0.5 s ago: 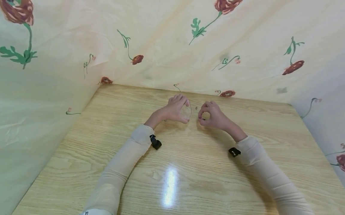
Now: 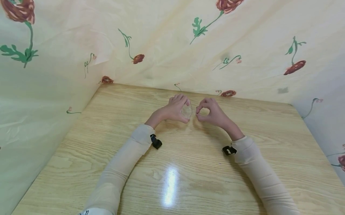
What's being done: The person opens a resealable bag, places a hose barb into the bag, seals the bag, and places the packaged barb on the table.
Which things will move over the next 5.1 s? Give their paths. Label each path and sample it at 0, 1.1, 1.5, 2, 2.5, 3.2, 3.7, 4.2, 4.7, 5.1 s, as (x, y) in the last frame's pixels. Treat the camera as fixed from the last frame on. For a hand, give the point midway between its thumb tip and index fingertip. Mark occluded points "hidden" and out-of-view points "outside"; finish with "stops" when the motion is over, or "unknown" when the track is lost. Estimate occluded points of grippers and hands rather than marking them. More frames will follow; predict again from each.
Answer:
right hand: (203, 115) (201, 110) (200, 109) (199, 109) (198, 110) stops

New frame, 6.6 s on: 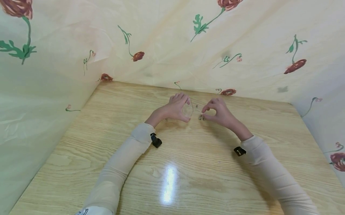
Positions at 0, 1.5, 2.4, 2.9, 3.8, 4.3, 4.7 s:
right hand: (209, 114) (210, 120) (210, 122) (210, 122) (210, 123) (209, 122) (209, 120)

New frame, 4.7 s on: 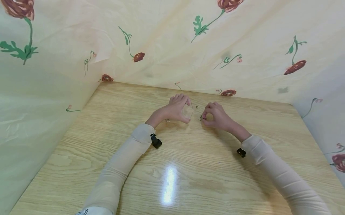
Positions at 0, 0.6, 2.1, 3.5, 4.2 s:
small metal hose barb: (203, 119) (200, 115) (195, 106) (192, 107) (190, 108)
right hand: (209, 120) (206, 115) (201, 107) (198, 108) (196, 109)

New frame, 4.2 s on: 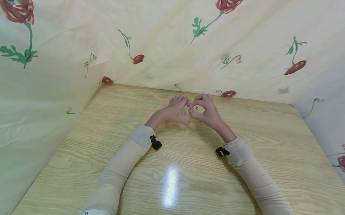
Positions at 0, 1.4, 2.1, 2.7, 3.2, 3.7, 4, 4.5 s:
right hand: (195, 110) (194, 112) (193, 112) (193, 112) (193, 112) (195, 111) (197, 110) (202, 112)

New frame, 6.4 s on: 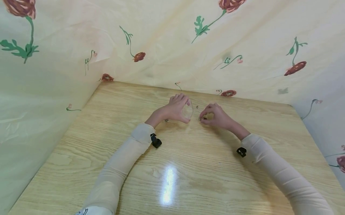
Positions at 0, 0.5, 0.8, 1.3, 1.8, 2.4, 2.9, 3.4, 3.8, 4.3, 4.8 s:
small metal hose barb: (200, 119) (200, 119) (200, 119) (200, 119) (201, 122) (201, 122) (202, 123) (201, 121) (201, 118) (201, 115) (201, 113)

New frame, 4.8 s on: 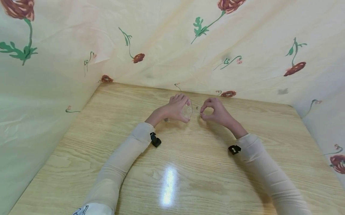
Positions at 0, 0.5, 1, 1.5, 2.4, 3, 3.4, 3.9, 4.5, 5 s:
small metal hose barb: (201, 113) (199, 110) (198, 107) (196, 107) (192, 109) (190, 110) (190, 111) (189, 111) (189, 111) hidden
right hand: (207, 114) (205, 111) (205, 107) (203, 107) (198, 110) (197, 111) stops

